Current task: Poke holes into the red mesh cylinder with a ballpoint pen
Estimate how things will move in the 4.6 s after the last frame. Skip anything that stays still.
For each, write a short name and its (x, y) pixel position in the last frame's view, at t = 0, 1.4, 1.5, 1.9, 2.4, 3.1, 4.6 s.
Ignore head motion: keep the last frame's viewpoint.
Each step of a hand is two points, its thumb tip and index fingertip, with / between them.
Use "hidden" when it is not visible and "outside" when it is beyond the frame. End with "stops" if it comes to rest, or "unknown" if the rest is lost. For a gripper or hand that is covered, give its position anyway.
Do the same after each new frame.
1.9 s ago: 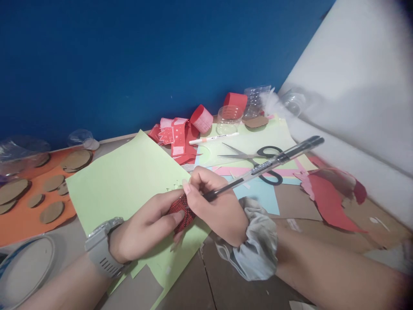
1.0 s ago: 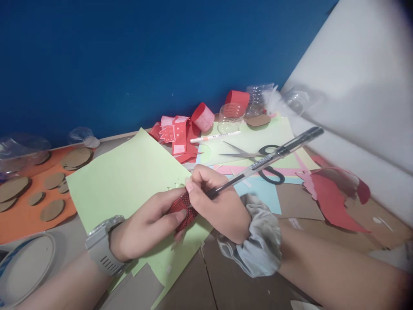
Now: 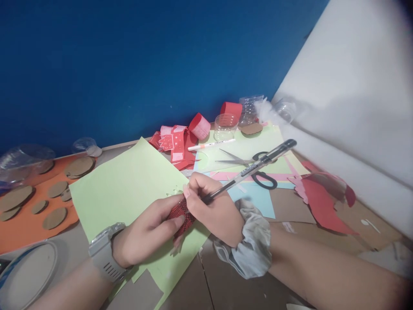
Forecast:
black ballpoint pen: (244, 174) (242, 175) (242, 174) (241, 175) (252, 178) stops
left hand: (187, 219)/(183, 229) (187, 219)/(184, 229) (187, 218)/(185, 229) (188, 214)/(187, 225) (185, 211)/(185, 221) (184, 213)/(183, 222) (185, 214)/(187, 221)
right hand: (180, 190)/(198, 202) (179, 194)/(200, 201) (180, 193)/(200, 200) (184, 185)/(200, 198) (188, 184)/(204, 200) (182, 186)/(198, 200) (184, 186)/(200, 200)

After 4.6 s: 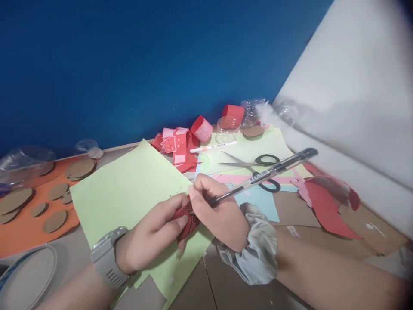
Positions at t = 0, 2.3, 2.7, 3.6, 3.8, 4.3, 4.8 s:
red mesh-patterned cylinder: (187, 220) (172, 206) (176, 214) (179, 214) stops
black ballpoint pen: (256, 180) hidden (238, 173) (240, 171) (242, 171) (235, 169) (238, 170)
left hand: (189, 217)/(191, 225) (167, 198)/(172, 214) (180, 203)/(174, 218) (178, 206)/(174, 218) (178, 206)/(174, 218) (178, 207)/(173, 219) (178, 208)/(179, 217)

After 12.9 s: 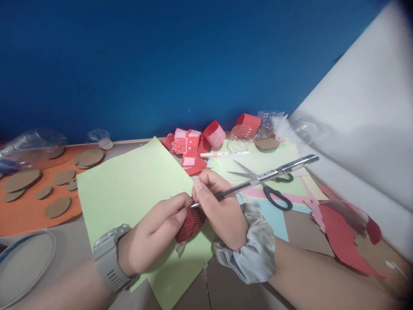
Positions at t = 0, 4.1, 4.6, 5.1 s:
red mesh-patterned cylinder: (190, 222) (196, 219) (195, 218) (195, 208)
left hand: (187, 207)/(184, 227) (189, 203)/(191, 230) (189, 202)/(192, 228) (196, 208)/(200, 220)

